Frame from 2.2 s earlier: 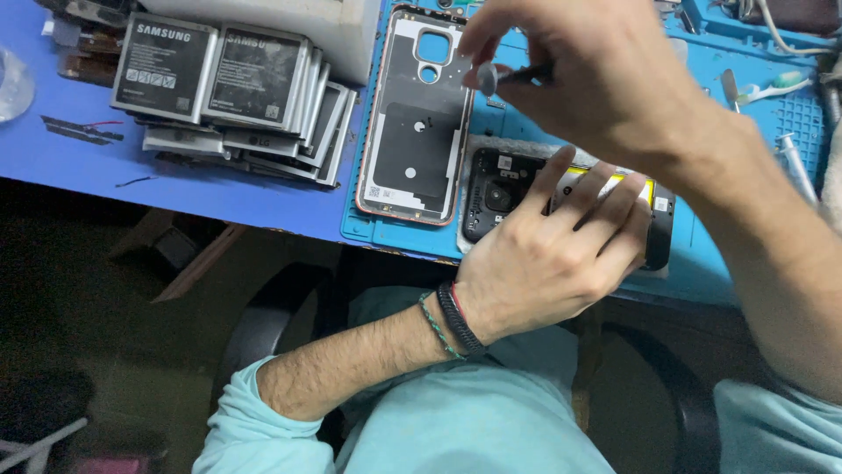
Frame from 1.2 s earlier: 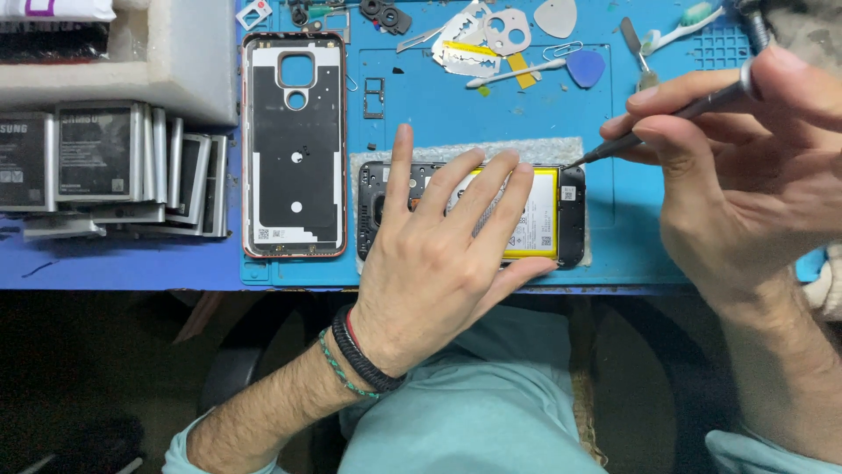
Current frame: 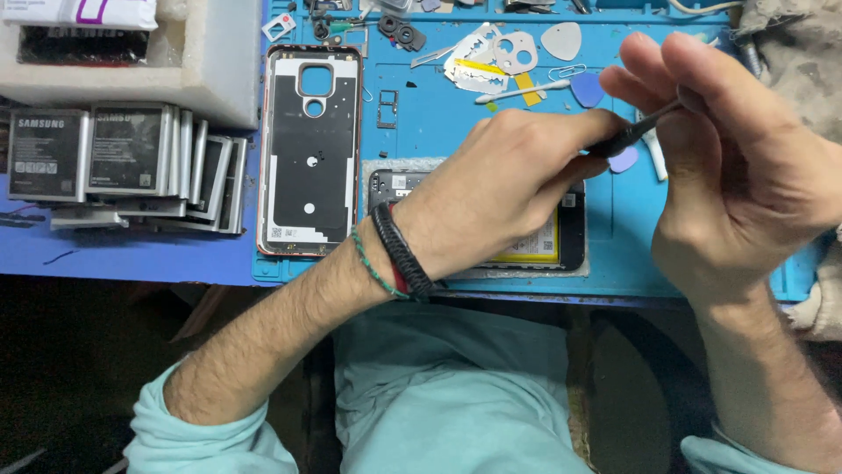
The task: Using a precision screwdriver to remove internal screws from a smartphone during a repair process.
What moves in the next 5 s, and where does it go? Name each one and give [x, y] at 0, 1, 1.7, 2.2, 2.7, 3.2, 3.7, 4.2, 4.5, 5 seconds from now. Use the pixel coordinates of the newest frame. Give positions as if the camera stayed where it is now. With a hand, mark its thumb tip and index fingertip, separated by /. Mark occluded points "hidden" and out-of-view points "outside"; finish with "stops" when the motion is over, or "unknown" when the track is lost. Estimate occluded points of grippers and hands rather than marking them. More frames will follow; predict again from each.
dark precision screwdriver: [634, 132] [626, 141] [626, 123] [622, 118] [625, 116] [630, 115] [707, 126] [711, 137] [709, 140] [695, 169]
left hand: [616, 165]/[612, 147] [579, 183]/[548, 169] [560, 120]/[533, 159] [563, 119]/[536, 156] [557, 125]/[539, 158] [549, 121]/[532, 164] [566, 133]/[546, 166] [558, 152]/[541, 158] [577, 174]/[551, 173] [328, 113]/[300, 133]
right hand: [684, 101]/[690, 45] [648, 98]/[685, 57] [659, 78]/[681, 26] [661, 94]/[673, 36] [663, 75]/[673, 28] [637, 81]/[677, 16] [770, 94]/[753, 58] [780, 110]/[762, 62] [765, 114]/[756, 70] [758, 149]/[707, 132]

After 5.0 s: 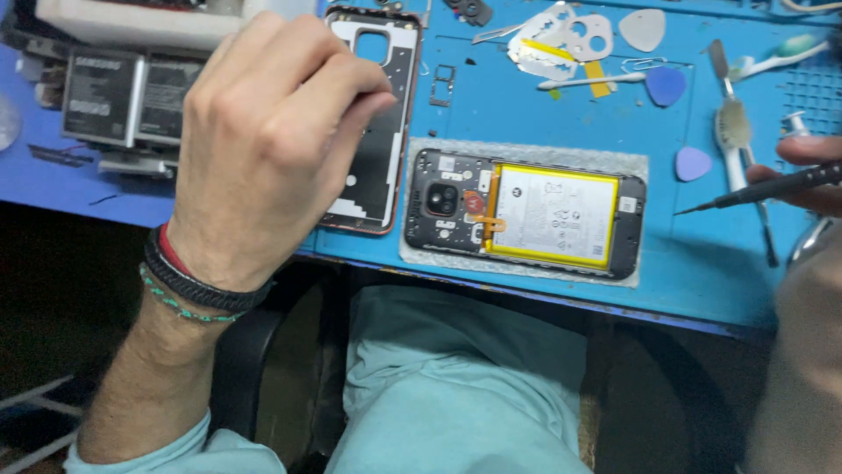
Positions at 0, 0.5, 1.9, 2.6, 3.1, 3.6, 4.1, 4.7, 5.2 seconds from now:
dark precision screwdriver: [776, 187] [778, 187] [736, 269] [711, 265] [718, 251] [726, 262] [722, 259] [742, 241] [736, 260]
left hand: [389, 78]/[359, 95] [324, 80]/[342, 99] [572, 258]/[604, 157] [736, 285]/[687, 237] [718, 276]/[667, 228] [710, 289]/[679, 248] [707, 303]/[675, 236] [608, 189]/[596, 216] [618, 231]/[600, 261]
right hand: outside/[797, 147] [822, 163]/[799, 139] [771, 340]/[814, 276] [769, 288]/[767, 260] [777, 278]/[785, 237] [721, 294]/[791, 247] [711, 281]/[779, 246] [821, 252]/[825, 185] [794, 263]/[824, 204]

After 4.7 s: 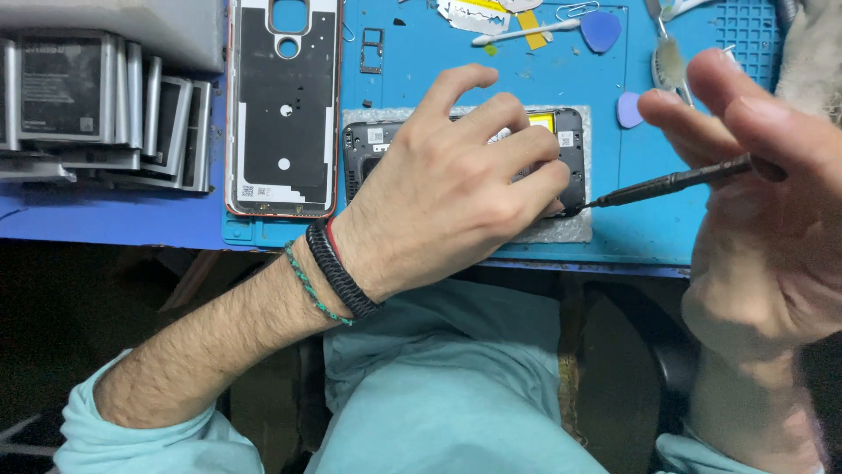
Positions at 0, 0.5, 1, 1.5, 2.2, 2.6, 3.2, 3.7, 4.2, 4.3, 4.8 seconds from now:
dark precision screwdriver: [678, 182] [674, 202] [684, 167] [666, 185] [706, 169] [709, 174] [708, 174] [708, 175] [716, 176] [713, 177] [702, 185]
left hand: [545, 144]/[537, 174] [558, 187]/[546, 221] [573, 227]/[558, 222] [573, 239]/[560, 217] [601, 228]/[574, 219] [595, 245]/[560, 201] [564, 192]/[550, 246] [584, 189]/[555, 239] [592, 199]/[566, 222] [594, 202]/[565, 221] [413, 90]/[395, 92]
right hand: [751, 183]/[750, 114] [727, 198]/[749, 134] [746, 153]/[749, 95] [715, 153]/[760, 121] [805, 140]/[763, 103] [799, 140]/[759, 109] [803, 136]/[766, 109] [794, 140]/[761, 108] [805, 141]/[763, 109] [798, 137]/[769, 103] [738, 149]/[717, 144]

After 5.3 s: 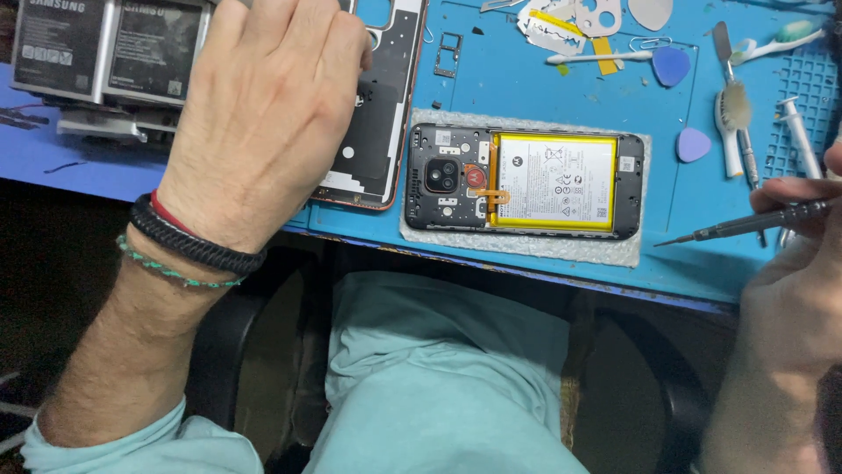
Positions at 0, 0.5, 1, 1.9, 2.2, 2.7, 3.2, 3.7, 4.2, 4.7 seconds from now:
dark precision screwdriver: [763, 221] [770, 224] [767, 210] [725, 226] stops
metal pry tool: [745, 134] [745, 134] [745, 134] [760, 125] [794, 132] outside [805, 204] [729, 283] [723, 285] [735, 303]
white brush with worn bristles: [732, 125] [732, 125] [732, 125] [752, 116] [763, 100] [769, 148] [760, 154] stops
left hand: [347, 51]/[343, 65] [502, 251]/[528, 122] [534, 273]/[578, 127] [602, 252]/[608, 135] [601, 255]/[610, 131] [610, 251]/[610, 131] [605, 244]/[615, 123] [604, 244]/[622, 130] [595, 250]/[615, 129] [591, 250]/[609, 133]
right hand: outside/[834, 155] [826, 217]/[790, 198] [705, 187]/[738, 161] [773, 156]/[790, 137] [796, 155]/[784, 141] [819, 140]/[834, 135] unknown

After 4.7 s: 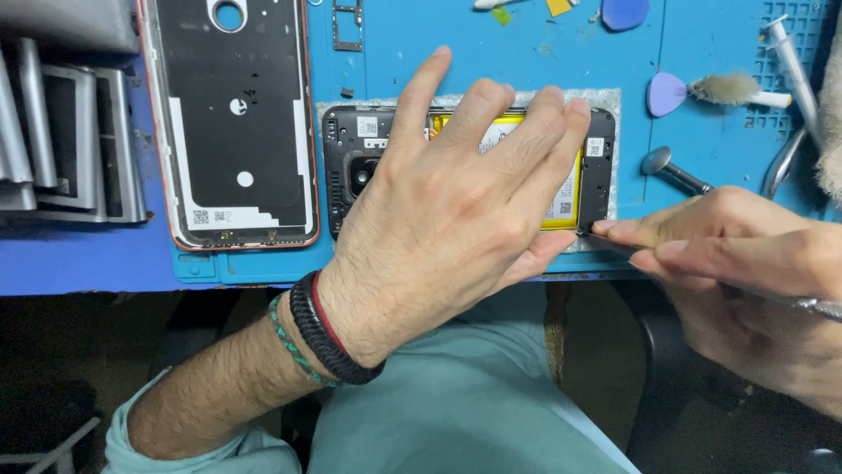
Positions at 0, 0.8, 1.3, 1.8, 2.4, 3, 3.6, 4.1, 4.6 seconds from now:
metal pry tool: [730, 283] [742, 318] [738, 323] [637, 359] [756, 310] [748, 286] [632, 364] [644, 368] [708, 376]
black plastic speaker cover: [596, 171] [596, 171] [596, 171] [596, 171] [596, 171] [596, 171] [596, 171] [596, 171] [638, 190]
left hand: [565, 236]/[572, 102] [568, 234]/[582, 104] [560, 233]/[564, 117] [588, 244]/[586, 101] [583, 232]/[593, 101] [576, 233]/[589, 102] [583, 232]/[577, 111] [598, 240]/[594, 101] [567, 127]/[566, 147]
right hand: [656, 252]/[654, 263] [644, 282]/[680, 273] [630, 278]/[648, 263] [616, 293]/[626, 311] [682, 270]/[685, 277] [664, 265]/[647, 258] [622, 292]/[616, 291] [627, 296]/[623, 290] [652, 311]/[687, 315]

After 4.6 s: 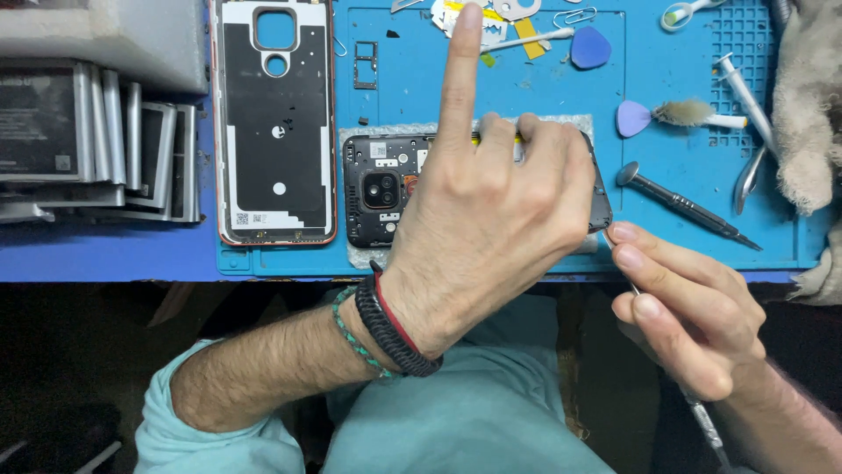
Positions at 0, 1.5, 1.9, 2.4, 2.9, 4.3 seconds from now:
metal pry tool: [668, 355] [726, 315] [708, 311] [704, 321] [721, 325] [725, 298]
black plastic speaker cover: [599, 195] [246, 25] [263, 45] [249, 81] stops
left hand: [529, 141]/[536, 161] [174, 64]/[202, 51] [199, 39]/[233, 50] [494, 253]/[494, 122] [486, 237]/[503, 106] [457, 258]/[450, 87]
right hand: [624, 304]/[648, 301] [676, 280]/[682, 255] [660, 305]/[682, 267] [648, 300]/[675, 271] [662, 284]/[693, 272] [687, 280]/[718, 280]

